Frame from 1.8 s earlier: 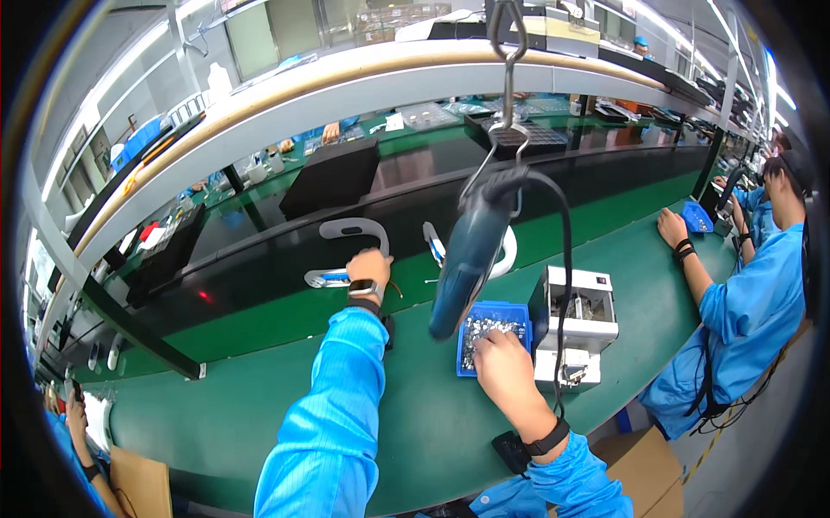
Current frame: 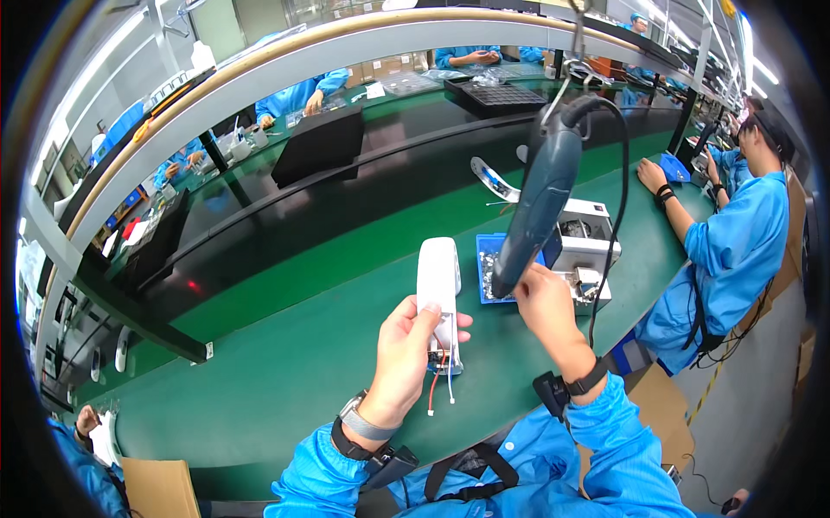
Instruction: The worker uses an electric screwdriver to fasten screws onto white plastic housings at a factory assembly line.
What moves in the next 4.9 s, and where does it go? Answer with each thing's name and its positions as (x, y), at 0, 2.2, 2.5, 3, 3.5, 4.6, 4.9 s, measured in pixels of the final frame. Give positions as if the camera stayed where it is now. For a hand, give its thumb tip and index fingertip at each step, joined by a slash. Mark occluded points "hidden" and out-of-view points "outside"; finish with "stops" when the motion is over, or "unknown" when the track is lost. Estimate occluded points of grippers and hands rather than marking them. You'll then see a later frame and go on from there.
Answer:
white U-shaped plastic housing: (438, 291) (456, 286) (462, 284) (451, 284) (456, 280) (475, 280) (477, 279)
dark teal electric screwdriver: (539, 201) (539, 201) (539, 201) (510, 184) (625, 232) (632, 237) (618, 187)
left hand: (434, 301)/(449, 298) (460, 315)/(472, 294) (460, 307)/(475, 295) (453, 300)/(466, 293) (451, 296)/(463, 283) (472, 298)/(487, 288) (477, 294)/(493, 288)
right hand: (520, 283)/(519, 281) (482, 322)/(483, 308) (483, 324)/(486, 305) (563, 186)/(541, 141) (610, 208)/(621, 185) (610, 225)/(619, 192) (715, 182)/(566, 129)

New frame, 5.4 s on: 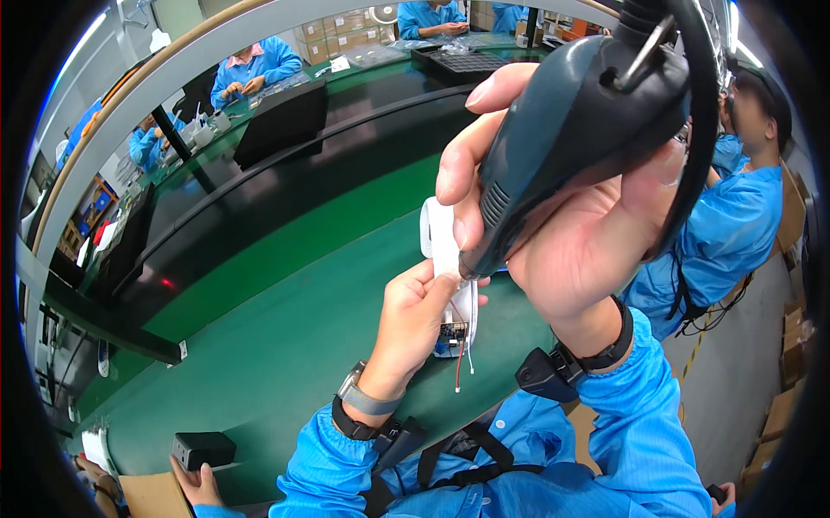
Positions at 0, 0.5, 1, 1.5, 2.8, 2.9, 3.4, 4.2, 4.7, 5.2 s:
white U-shaped plastic housing: (445, 253) (447, 247) (440, 243) (455, 251) (456, 249) (458, 248) (449, 240) (446, 227) (524, 180) (354, 187)
dark teal electric screwdriver: (564, 145) (542, 179) (527, 203) (626, 212) (607, 211) (622, 202) (594, 158) (532, 146) (519, 106) (538, 116)
left hand: (453, 272)/(470, 266) (467, 270)/(482, 270) (465, 265)/(477, 259) (467, 292)/(474, 269) (464, 289)/(474, 270) (467, 290)/(479, 268) (469, 299)/(478, 270) (481, 298)/(486, 268) (408, 248)/(409, 263) (304, 232)/(306, 222)
right hand: (692, 142)/(476, 116) (675, 162)/(467, 107) (687, 123)/(503, 91) (677, 229)/(614, 178) (651, 201)/(592, 181) (678, 189)/(606, 163) (704, 155)/(563, 80) (670, 135)/(462, 121) (515, 117)/(529, 79) (361, 296)/(349, 288)

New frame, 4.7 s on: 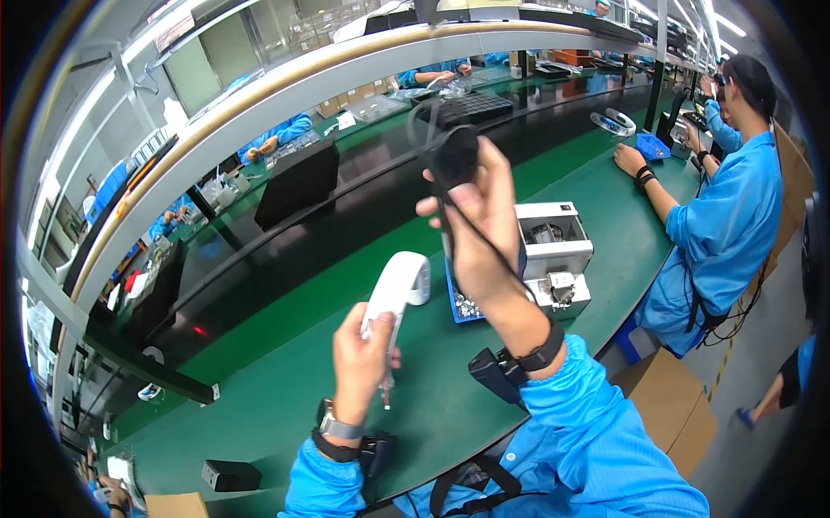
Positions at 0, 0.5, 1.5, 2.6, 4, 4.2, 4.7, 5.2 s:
white U-shaped plastic housing: (396, 291) (329, 267) (437, 189) stops
small black box device: (231, 475) (231, 475) (231, 475) (209, 353) (81, 200) (90, 187) (99, 177) (94, 178)
left hand: (386, 309)/(391, 321) (310, 290)/(310, 280) (228, 480)/(203, 501) (235, 344)/(203, 348) (89, 187)/(81, 192) (94, 175)/(93, 181) (103, 200)/(96, 195) (195, 282)/(187, 265)
right hand: (451, 187)/(468, 138) (359, 348)/(349, 342) (365, 337)/(359, 342) stops

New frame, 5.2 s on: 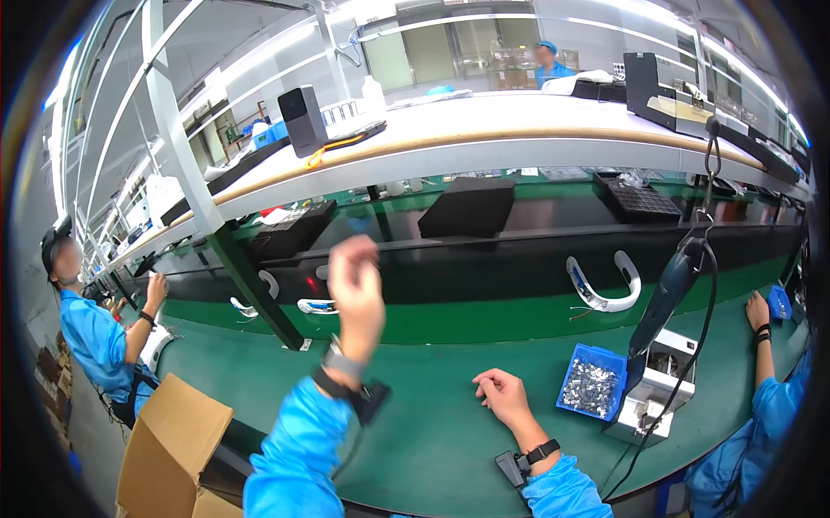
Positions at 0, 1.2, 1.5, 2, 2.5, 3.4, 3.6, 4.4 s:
white U-shaped plastic housing: (262, 293) (262, 293) (262, 293) (262, 293) (262, 293) (262, 293) (262, 293) (345, 292)
left hand: (370, 263)/(371, 247) (482, 362)/(494, 355) (486, 362)/(498, 358) (479, 363)/(491, 358) (487, 368)/(490, 359) (488, 367)/(490, 359) (482, 368)/(482, 360) (338, 312)/(330, 311)
right hand: (484, 381)/(476, 383) (577, 400)/(585, 388) (587, 380)/(591, 379) (490, 396)/(493, 395) (493, 371)/(494, 367) (496, 370)/(499, 372) (488, 369)/(490, 371) (494, 374)/(496, 376)

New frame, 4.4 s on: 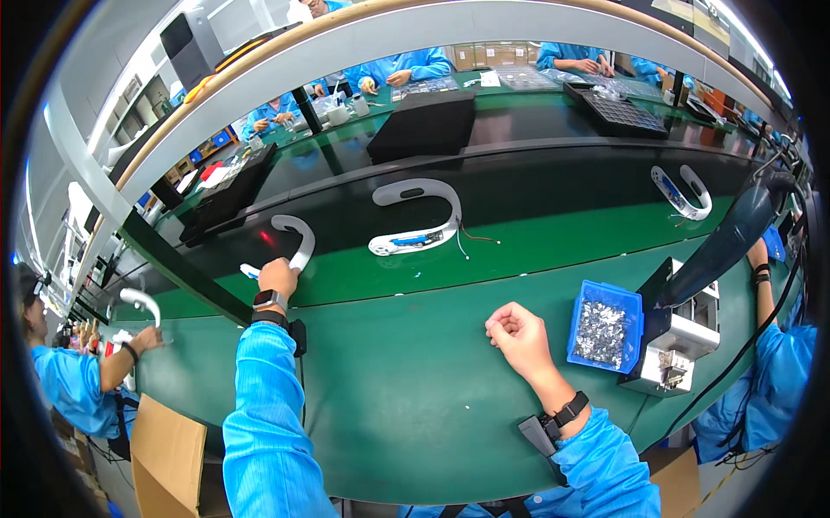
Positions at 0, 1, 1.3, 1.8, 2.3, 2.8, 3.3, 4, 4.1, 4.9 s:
white U-shaped plastic housing: (297, 249) (510, 326) (528, 334) (537, 334) (532, 332) (531, 346) (525, 326) (517, 323) (517, 323) (546, 329)
dark teal electric screwdriver: (726, 246) (726, 246) (726, 246) (726, 246) (726, 246) (721, 295) (761, 341) (742, 373) (741, 373) (768, 367)
left hand: (296, 269)/(288, 270) (509, 360)/(521, 349) (541, 407)/(550, 348) (531, 382)/(552, 345) (534, 378)/(555, 373) (540, 392)/(555, 396) (549, 368)/(567, 373) (553, 368)/(566, 374) (553, 368)/(566, 374) (561, 370)/(578, 380)
right hand: (490, 323)/(493, 325) (544, 372)/(552, 369) (559, 381)/(566, 379) (556, 404)/(558, 392) (566, 398)/(571, 387) (732, 261)/(723, 201) (741, 322)/(744, 298) (729, 350)/(745, 329) (729, 349)/(745, 328) unknown

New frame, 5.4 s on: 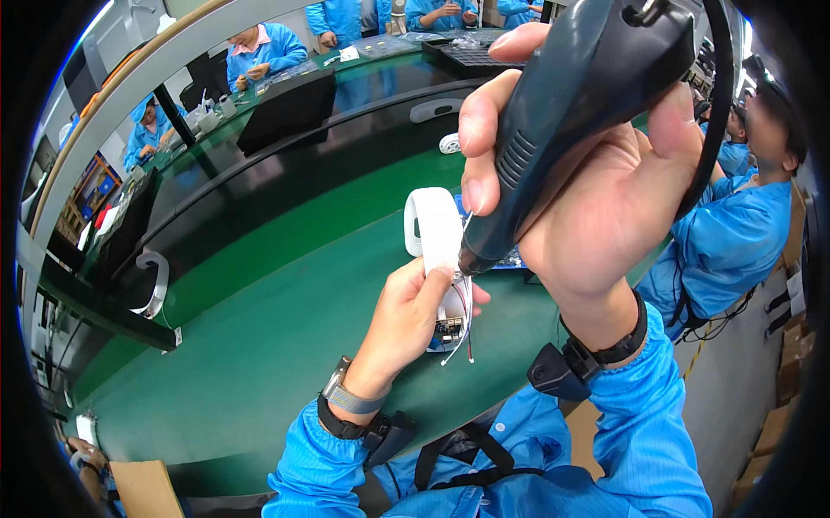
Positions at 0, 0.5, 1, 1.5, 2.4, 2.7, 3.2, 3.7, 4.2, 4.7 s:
white U-shaped plastic housing: (438, 246) (437, 249) (435, 249) (437, 247) (434, 263) (441, 245) (447, 241) (449, 238) (454, 242) (442, 244)
dark teal electric screwdriver: hidden hidden hidden hidden hidden (643, 144) (643, 211) (630, 199) (639, 142) (590, 149)
left hand: (444, 266)/(470, 270) (442, 269)/(469, 275) (443, 265)/(468, 276) (445, 263)/(471, 273) (444, 267)/(469, 270) (447, 268)/(466, 267) (469, 282)/(471, 266) (467, 280)/(475, 261) (473, 284)/(484, 263) (465, 293)/(475, 275)

